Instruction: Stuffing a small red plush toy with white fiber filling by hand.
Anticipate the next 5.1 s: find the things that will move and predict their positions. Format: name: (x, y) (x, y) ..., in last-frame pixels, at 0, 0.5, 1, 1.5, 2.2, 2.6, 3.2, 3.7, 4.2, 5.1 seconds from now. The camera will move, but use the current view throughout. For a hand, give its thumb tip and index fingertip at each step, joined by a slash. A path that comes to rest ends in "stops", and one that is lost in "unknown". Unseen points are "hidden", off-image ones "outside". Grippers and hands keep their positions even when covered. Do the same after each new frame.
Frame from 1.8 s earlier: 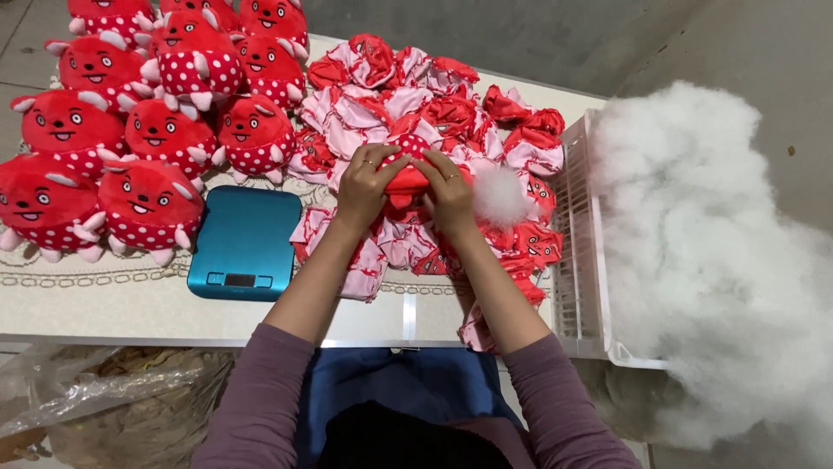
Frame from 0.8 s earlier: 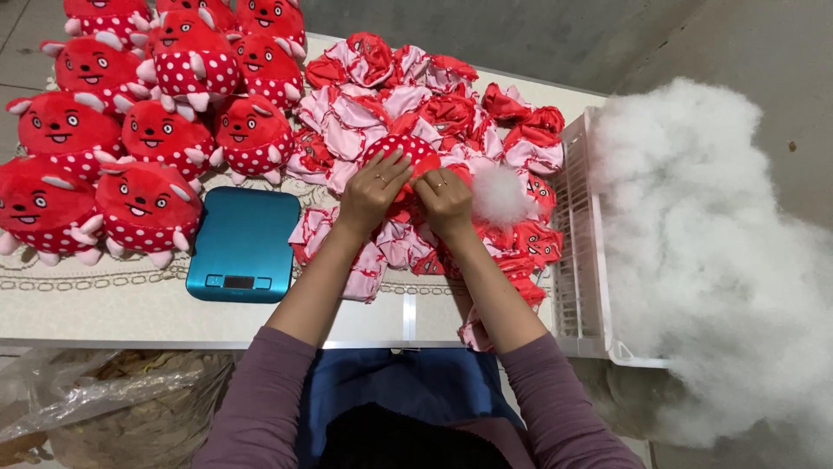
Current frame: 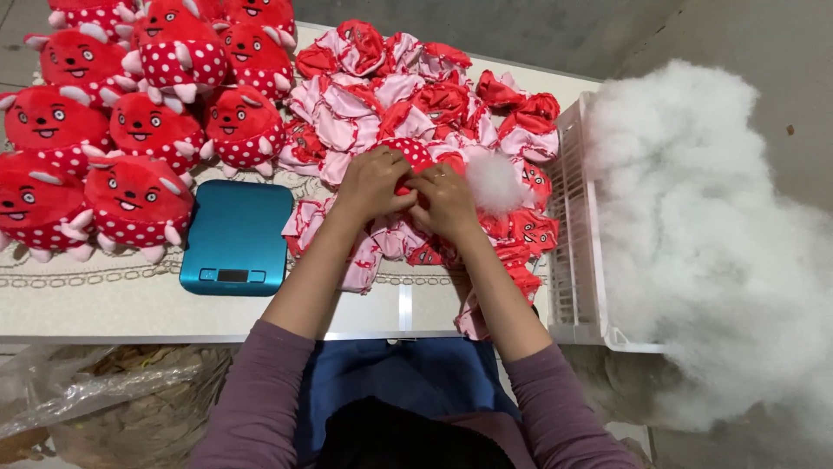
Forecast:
red polka-dot plush toy: (402, 167) (392, 173) (392, 173) (392, 173) (411, 186) (412, 190) (399, 178) (388, 175) (389, 160) (388, 159)
clump of white fiber filling: (495, 182) (479, 187) (474, 176) (464, 179) (487, 167) (487, 179) stops
small tuft of white fiber: hidden hidden hidden hidden (422, 154) (424, 155) (439, 151) (409, 164) (386, 184) hidden
left hand: (419, 193)/(406, 176) (456, 203)/(493, 161) (449, 192)/(468, 173) (449, 164)/(467, 145) (418, 140)/(422, 134) (411, 159)/(425, 111) (395, 160)/(403, 151) (395, 170)/(400, 148) (375, 161)/(378, 134) (371, 156)/(369, 138)
right hand: (411, 200)/(411, 186) (479, 207)/(486, 165) (460, 194)/(479, 156) (461, 177)/(463, 158) (474, 166)/(478, 144) (449, 162)/(474, 129) (434, 150)/(440, 138) (395, 177)/(392, 149) (391, 181)/(389, 169) (386, 160)/(378, 152)

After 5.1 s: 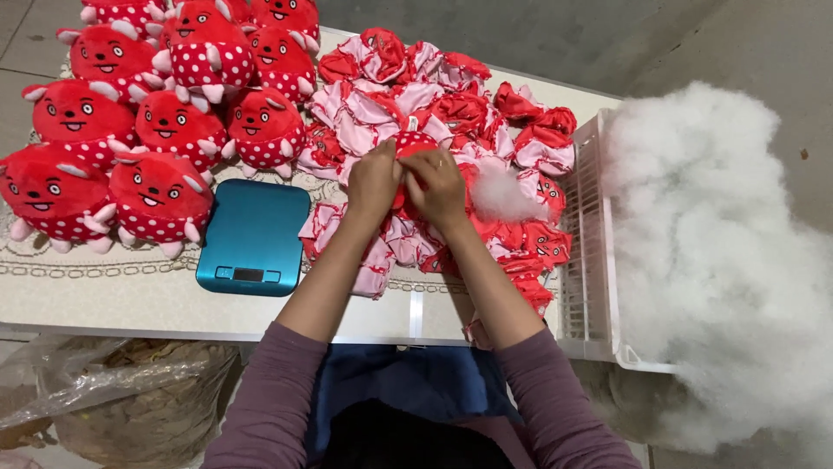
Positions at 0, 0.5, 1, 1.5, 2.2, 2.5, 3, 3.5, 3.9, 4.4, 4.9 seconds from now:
red polka-dot plush toy: (410, 167) (406, 163) (412, 160) (410, 165) (410, 172) (420, 170) (417, 165) (408, 168) (423, 162) (426, 162) (427, 148)
left hand: (393, 163)/(392, 145) (391, 160)/(380, 149) (413, 180)/(404, 172) (399, 167)/(385, 149) (402, 162)/(397, 137) (419, 171)/(418, 147) (405, 173)/(393, 131) (406, 173)/(392, 132) (423, 178)/(416, 138) (412, 165)/(417, 134) (404, 148)/(419, 116)
right hand: (408, 168)/(402, 160) (401, 182)/(395, 171) (417, 157)/(423, 147) (411, 157)/(412, 158) (412, 161)/(409, 144) (424, 143)/(431, 152) (414, 175)/(419, 135) (414, 170)/(418, 145) (438, 152)/(436, 160) (431, 162)/(430, 131) (420, 164)/(435, 115)

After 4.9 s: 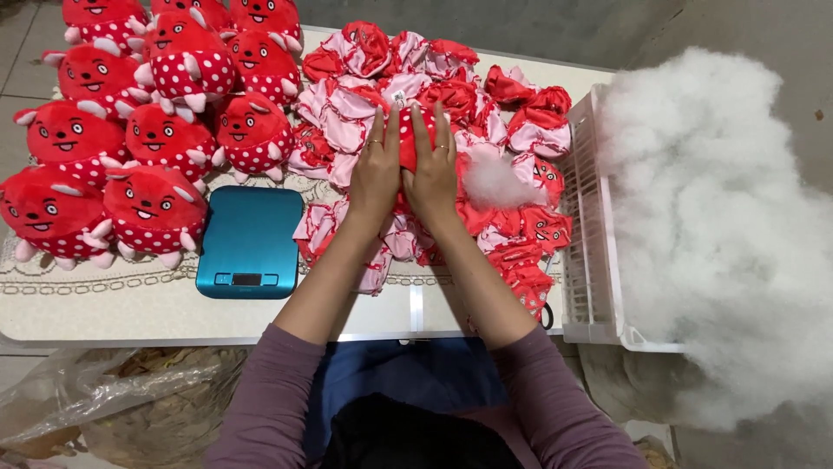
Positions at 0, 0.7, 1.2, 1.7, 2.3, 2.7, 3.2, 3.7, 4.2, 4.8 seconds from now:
left hand: (387, 142)/(398, 108) (387, 151)/(390, 101) (390, 165)/(399, 112) (394, 160)/(406, 123) (404, 149)/(405, 119) (387, 158)/(399, 130) (394, 171)/(393, 116) (375, 150)/(385, 119) (398, 149)/(411, 118) (405, 164)/(407, 110)
right hand: (404, 158)/(411, 105) (398, 158)/(401, 113) (408, 158)/(404, 117) (415, 137)/(405, 111) (418, 162)/(412, 118) (410, 145)/(405, 131) (401, 157)/(394, 129) (382, 150)/(444, 100) (405, 146)/(395, 119) (423, 158)/(410, 111)

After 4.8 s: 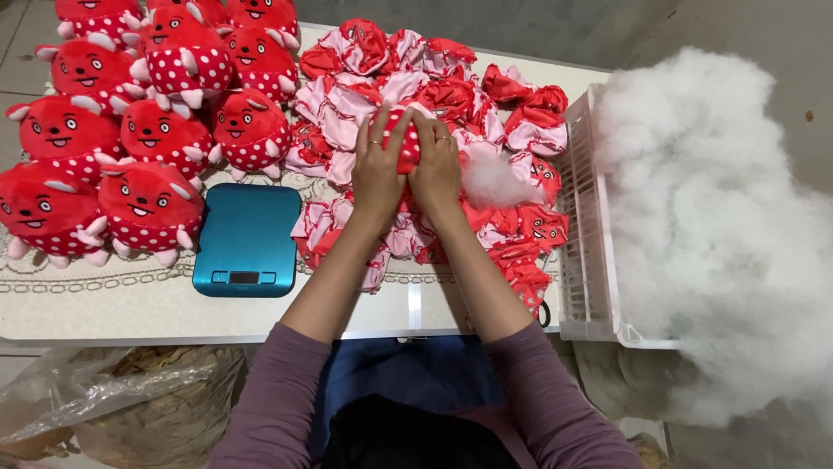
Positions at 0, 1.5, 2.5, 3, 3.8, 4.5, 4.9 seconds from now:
red polka-dot plush toy: (402, 139) (398, 176) (393, 170) (393, 170) (393, 170) (410, 177) (403, 178)
clump of white fiber filling: (495, 181) (495, 181) (483, 179) (463, 187) (486, 183) (497, 198) (497, 198)
small tuft of white fiber: hidden hidden hidden hidden (449, 175) (408, 141) (422, 142)
left hand: (406, 165)/(409, 111) (387, 159)/(393, 133) (456, 205)/(480, 160) (442, 185)/(452, 175) (442, 164)/(441, 164) (408, 148)/(408, 106) (404, 190)/(405, 125)
right hand: (424, 159)/(413, 112) (408, 173)/(401, 136) (467, 200)/(493, 155) (463, 210)/(463, 155) (477, 181)/(478, 178) (436, 150)/(451, 112) (423, 157)/(432, 124)

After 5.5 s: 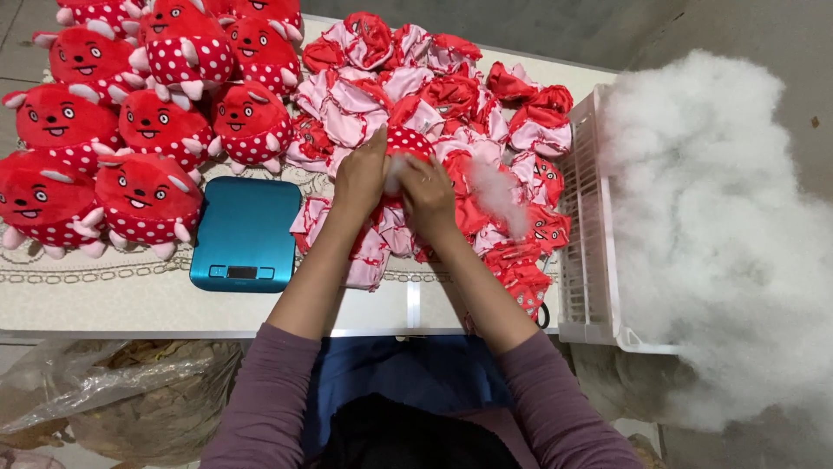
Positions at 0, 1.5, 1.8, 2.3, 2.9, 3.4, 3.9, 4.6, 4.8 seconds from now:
left hand: (384, 158)/(383, 127) (399, 171)/(393, 143) (392, 163)/(384, 133) (399, 170)/(394, 140) (408, 172)/(395, 142) (400, 170)/(394, 139) (407, 168)/(400, 137) (411, 165)/(423, 135) (399, 152)/(410, 116)
right hand: (399, 183)/(396, 173) (414, 145)/(409, 137) (403, 159)/(399, 138) (413, 144)/(411, 145) (416, 167)/(411, 140) (415, 166)/(412, 142) (416, 156)/(409, 137) (421, 150)/(422, 132) (414, 162)/(417, 134)

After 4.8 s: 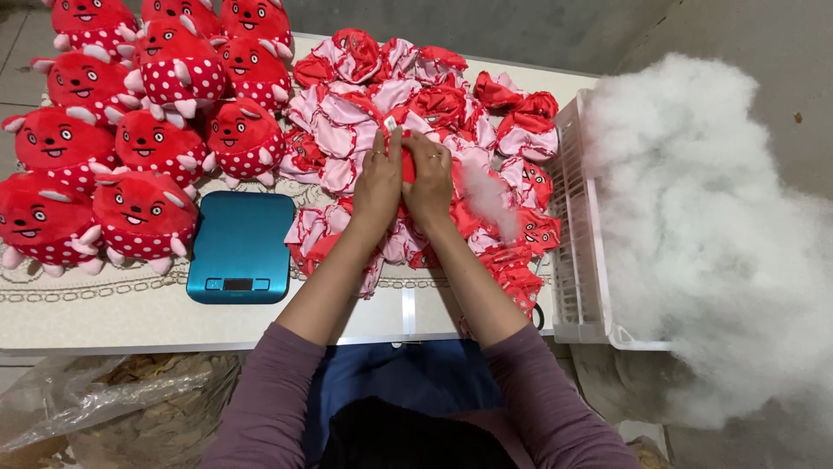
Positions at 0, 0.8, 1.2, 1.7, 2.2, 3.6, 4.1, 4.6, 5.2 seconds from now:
red polka-dot plush toy: (405, 162) (391, 152) (389, 149) (394, 144) (388, 143) (393, 151) (389, 155) (396, 160) (404, 159)
left hand: (387, 162)/(396, 127) (371, 164)/(382, 121) (382, 179)/(386, 114) (376, 157)/(383, 130) (378, 151)/(402, 111) (376, 149)/(389, 117) (372, 154)/(388, 115) (383, 178)/(401, 120) (397, 180)/(406, 130)
right hand: (402, 171)/(403, 144) (384, 176)/(403, 121) (416, 179)/(400, 128) (384, 176)/(415, 116) (407, 154)/(392, 134) (412, 160)/(394, 126) (406, 161)/(393, 129) (401, 169)/(404, 136) (409, 176)/(408, 133)

